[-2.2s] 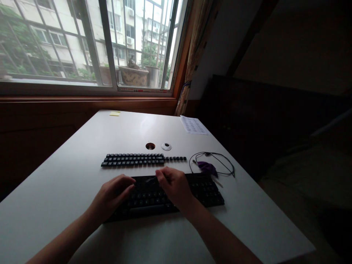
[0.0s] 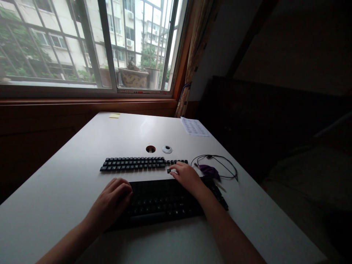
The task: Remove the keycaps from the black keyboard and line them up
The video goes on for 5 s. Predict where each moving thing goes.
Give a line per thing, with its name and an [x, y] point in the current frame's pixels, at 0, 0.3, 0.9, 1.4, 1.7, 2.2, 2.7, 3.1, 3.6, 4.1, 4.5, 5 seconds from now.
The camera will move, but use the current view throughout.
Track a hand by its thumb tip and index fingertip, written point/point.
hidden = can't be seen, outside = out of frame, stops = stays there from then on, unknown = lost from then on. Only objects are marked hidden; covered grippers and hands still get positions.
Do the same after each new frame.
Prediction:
wire keycap puller: [172, 177] [175, 171] [177, 175] [175, 174] [175, 174] [175, 174] [175, 173] [192, 163] [205, 180] [204, 182] [207, 183] [207, 183]
right hand: [172, 172]/[170, 170] [173, 171]/[171, 170] [173, 173]/[170, 170] [172, 170]/[168, 166] [173, 170]/[168, 165] [173, 170]/[168, 164] [173, 170]/[168, 163] [191, 158]/[186, 160] [217, 164]/[207, 174] [199, 176]/[198, 185] [208, 171]/[204, 181] [208, 173]/[205, 182]

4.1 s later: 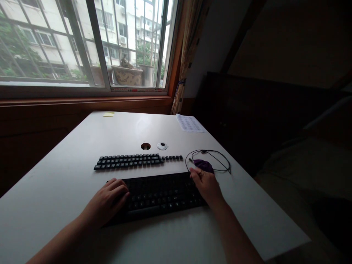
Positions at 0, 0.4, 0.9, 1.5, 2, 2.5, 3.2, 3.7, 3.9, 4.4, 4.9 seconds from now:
wire keycap puller: [197, 175] [201, 176] [201, 176] [200, 176] [200, 178] [208, 178] [193, 185] [194, 183] [195, 181] [199, 179] [194, 176]
black keycap: hidden hidden hidden [194, 186] [190, 186] [196, 179] [186, 182] [187, 180] [186, 178] [190, 176] [185, 173]
right hand: [192, 170]/[192, 179] [201, 165]/[198, 175] [201, 167]/[198, 176] [200, 169]/[197, 179] [204, 165]/[200, 176] [217, 165]/[211, 175] [187, 186]/[183, 182] [190, 183]/[186, 180] [190, 182]/[184, 174] [191, 179]/[190, 175] [188, 175]/[186, 172]

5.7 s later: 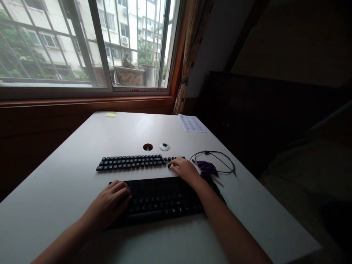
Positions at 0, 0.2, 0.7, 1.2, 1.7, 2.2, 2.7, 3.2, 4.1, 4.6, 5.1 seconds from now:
wire keycap puller: [175, 166] [175, 166] [176, 170] [176, 170] [175, 169] [171, 170] [171, 170] [175, 169] [205, 169] [203, 178] [202, 179]
right hand: [171, 167]/[169, 165] [172, 167]/[170, 164] [173, 169]/[169, 165] [173, 168]/[168, 163] [173, 167]/[168, 161] [169, 168]/[164, 161] [169, 168]/[165, 161] [172, 167]/[168, 162] [203, 159]/[201, 169] [201, 172]/[207, 184] [198, 174]/[204, 184]

